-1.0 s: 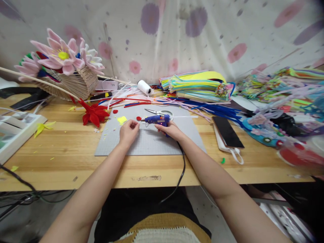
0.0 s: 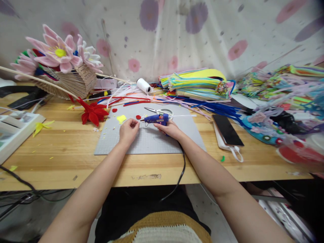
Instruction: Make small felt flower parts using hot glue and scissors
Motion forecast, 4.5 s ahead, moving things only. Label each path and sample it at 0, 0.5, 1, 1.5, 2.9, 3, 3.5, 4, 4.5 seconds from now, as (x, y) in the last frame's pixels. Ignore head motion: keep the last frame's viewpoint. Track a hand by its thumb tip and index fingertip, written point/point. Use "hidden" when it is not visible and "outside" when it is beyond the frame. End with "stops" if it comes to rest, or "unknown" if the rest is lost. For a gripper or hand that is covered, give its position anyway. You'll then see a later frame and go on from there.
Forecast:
blue hot glue gun: (158, 119) (158, 119) (159, 118) (177, 109) (186, 113) stops
thin white stamen stick: (138, 122) (138, 121) (138, 121) (136, 121) (123, 120) (124, 120) (126, 119) (116, 118) (116, 118)
left hand: (139, 123)/(138, 125) (139, 123)/(138, 125) (139, 123)/(138, 125) (136, 123)/(136, 124) (122, 120)/(122, 121) (125, 121)/(124, 122) (128, 122)/(127, 123) (117, 116)/(115, 117) (117, 116)/(115, 117)
right hand: (154, 124)/(159, 129) (154, 124)/(159, 129) (155, 124)/(159, 128) (171, 113)/(174, 120) (156, 130)/(163, 130) (154, 131)/(160, 131) (148, 131)/(153, 132) (130, 123)/(128, 121) (137, 124)/(134, 121)

